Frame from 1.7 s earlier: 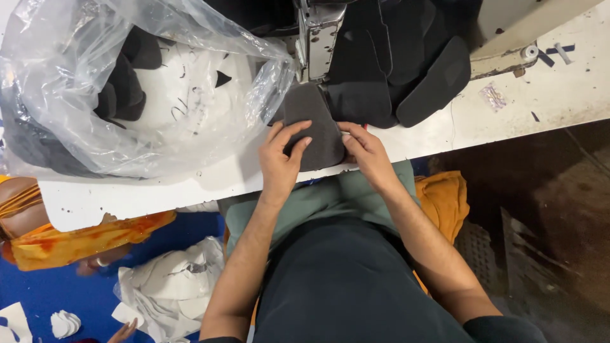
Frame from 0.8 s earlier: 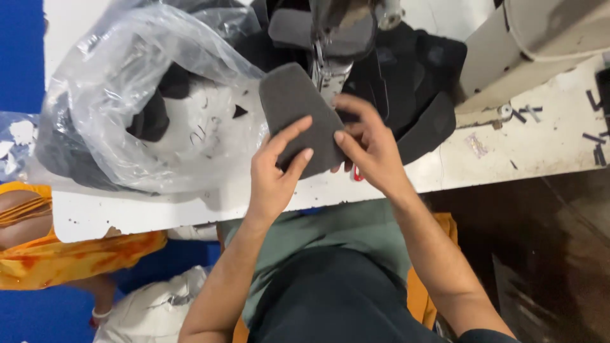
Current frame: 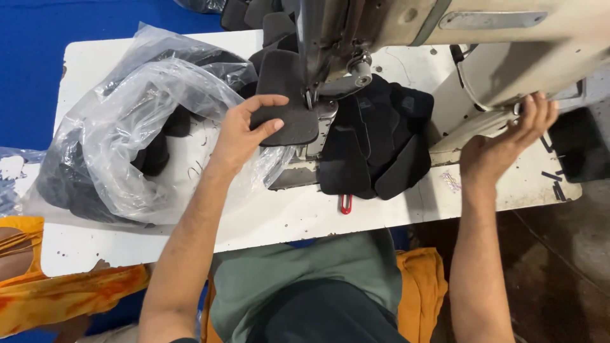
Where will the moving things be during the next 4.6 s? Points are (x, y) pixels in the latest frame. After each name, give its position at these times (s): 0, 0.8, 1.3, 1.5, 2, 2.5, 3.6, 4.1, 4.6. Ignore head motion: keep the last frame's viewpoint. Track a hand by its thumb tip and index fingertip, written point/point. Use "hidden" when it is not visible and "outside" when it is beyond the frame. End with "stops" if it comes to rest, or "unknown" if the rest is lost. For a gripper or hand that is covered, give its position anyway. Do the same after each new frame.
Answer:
grey foam shoe tongue piece: (286, 100) (263, 105) (272, 125) (269, 111) (262, 114) (287, 137) (291, 91) stops
clear plastic bag of foam pieces: (152, 138) (152, 138) (152, 138) (152, 138) (152, 138) (152, 138) (152, 138) (112, 158) (137, 174)
left hand: (283, 126)/(285, 102) (276, 130)/(268, 107) (300, 147)/(286, 121) (297, 133)/(284, 107) (300, 144)/(272, 109) (351, 195)/(309, 146) (231, 160)/(212, 141) (167, 150)/(117, 134) (194, 185)/(180, 154)
right hand: (481, 118)/(527, 104) (494, 98)/(547, 83) (507, 106)/(566, 81) (510, 116)/(566, 86) (511, 116)/(563, 78) (504, 98)/(569, 74) (368, 200)/(355, 190) (211, 178)/(193, 150) (242, 207)/(223, 191)

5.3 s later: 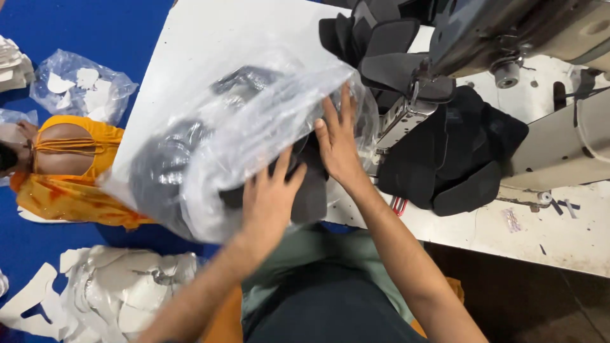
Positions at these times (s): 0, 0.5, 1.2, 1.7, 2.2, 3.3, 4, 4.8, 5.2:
clear plastic bag of foam pieces: (238, 148) (225, 137) (247, 105) stops
bunch of dark foam pieces: (286, 186) (270, 128) (284, 134) (291, 119) (318, 133) stops
grey foam shoe tongue piece: hidden hidden hidden hidden (291, 134) (347, 175) (361, 192) (374, 149) (392, 104)
black fabric shoe tongue piece: hidden hidden hidden hidden (410, 174) (375, 193) (383, 192) hidden hidden
left hand: (288, 186)/(299, 165) (260, 144)/(281, 113) (271, 191)/(282, 158) (269, 129)/(267, 117) (264, 157)/(237, 128) (331, 202)/(330, 188) (352, 213)/(354, 199) (373, 182)/(382, 153) (382, 132)/(397, 101)
right hand: (317, 121)/(322, 95) (310, 167)/(311, 136) (340, 198)/(335, 161) (300, 184)/(298, 159) (405, 202)/(444, 179) (376, 217)/(373, 208) (375, 215)/(369, 207) (401, 171)/(411, 140) (424, 133)/(466, 97)

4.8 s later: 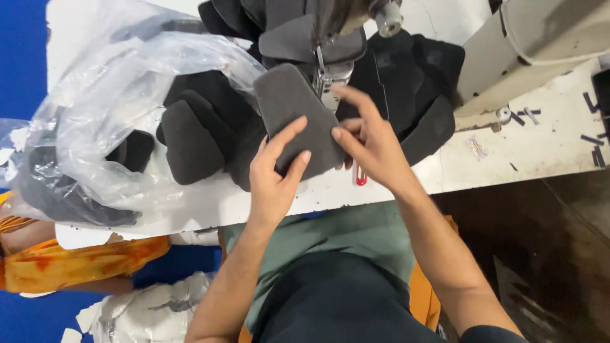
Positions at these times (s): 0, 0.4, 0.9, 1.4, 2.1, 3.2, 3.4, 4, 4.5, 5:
grey foam shoe tongue piece: (297, 122) (300, 72) (309, 59) (303, 38) (284, 89) (284, 80) (287, 100) (296, 83) (254, 68) (294, 58)
grey foam shoe tongue piece: (191, 143) (191, 143) (191, 143) (191, 143) (191, 143) (191, 143) (191, 143) (191, 143) (191, 143) (203, 129)
black fabric shoe tongue piece: hidden hidden hidden hidden (372, 92) (372, 92) (372, 92) (372, 92) (372, 92) (385, 97)
left hand: (309, 157)/(306, 124) (298, 102)/(300, 64) (303, 88)/(309, 63) (300, 67)/(303, 37) (309, 122)/(299, 87) (324, 130)/(290, 88) (333, 159)/(297, 112) (365, 144)/(326, 94) (251, 103)/(248, 81) (215, 143)/(179, 128)
right hand: (334, 134)/(334, 98) (342, 88)/(370, 33) (555, 70)/outside (591, 69)/outside (591, 58)/outside (557, 63)/outside (566, 67)/outside (573, 76)/outside (499, 64)/(548, 29) (401, 119)/(412, 111)

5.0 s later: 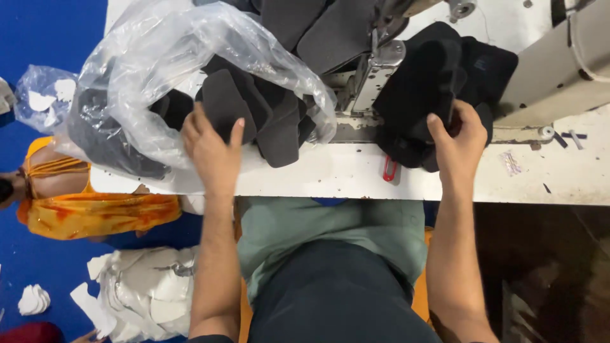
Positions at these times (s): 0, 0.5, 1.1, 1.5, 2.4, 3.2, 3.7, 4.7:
grey foam shoe tongue piece: (227, 107) (302, 131) (305, 135) (331, 156) (338, 153) (341, 40) (346, 37) (319, 16)
black fabric shoe tongue piece: (419, 91) (394, 122) (338, 149) (355, 144) hidden hidden hidden hidden
left hand: (237, 123)/(204, 103) (288, 164)/(298, 149) (304, 164)/(302, 151) (323, 177)/(322, 163) (330, 174)/(328, 156) (335, 68)/(336, 30) (338, 67)/(343, 31) (326, 53)/(318, 19)
right hand: (431, 116)/(444, 109) (395, 157)/(404, 148) (350, 171)/(361, 166) (355, 177)/(352, 164) (356, 179)/(353, 161) (396, 69)/(428, 8) outside outside

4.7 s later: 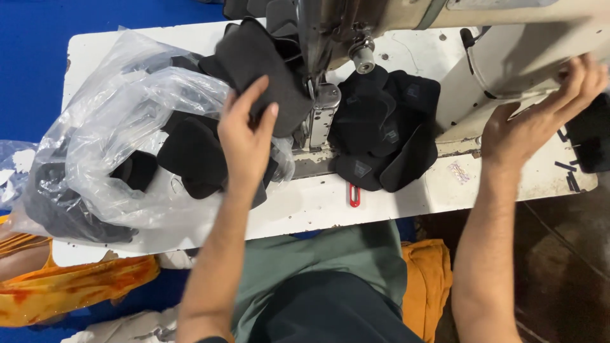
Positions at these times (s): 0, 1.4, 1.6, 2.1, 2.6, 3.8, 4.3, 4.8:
grey foam shoe tongue piece: (264, 78) (265, 111) (270, 122) (282, 118) (271, 90) (308, 76) stops
grey foam shoe tongue piece: hidden hidden hidden hidden hidden (178, 158) (180, 149) (270, 161)
black fabric shoe tongue piece: hidden hidden hidden hidden hidden (412, 150) (315, 189) (317, 195)
left hand: (274, 106)/(264, 80) (301, 155)/(266, 116) (308, 177)/(273, 134) (334, 175)/(302, 134) (296, 136)/(275, 105) (184, 170)/(131, 162) (161, 163)/(154, 153) (255, 212)/(241, 193)
right hand: (507, 84)/(575, 60) (502, 105)/(557, 82) (524, 92)/(584, 58) (516, 106)/(576, 66) (501, 92)/(563, 64) (432, 152)/(451, 117) (336, 202)/(339, 177) (321, 210)/(322, 195)

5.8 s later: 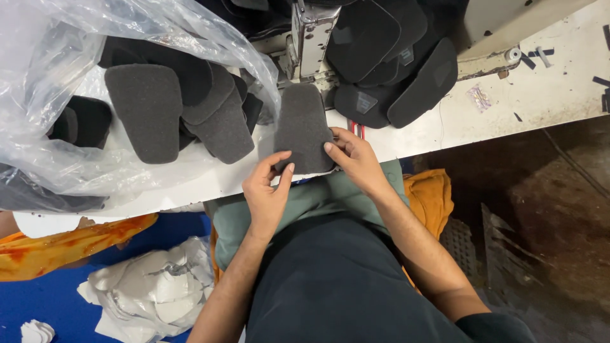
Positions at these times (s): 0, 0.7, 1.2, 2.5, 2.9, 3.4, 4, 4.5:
grey foam shoe tongue piece: (304, 130) (304, 123) (281, 17) outside (252, 7) (264, 18) outside (289, 51)
left hand: (291, 165)/(286, 153) (294, 162)/(288, 131) (291, 67)/(283, 12) outside (289, 59)/(275, 20) (307, 50)/(285, 3) (300, 19)/outside (375, 124)/(312, 58)
right hand: (327, 146)/(321, 133) (334, 138)/(324, 123) (327, 35)/outside outside outside outside outside outside

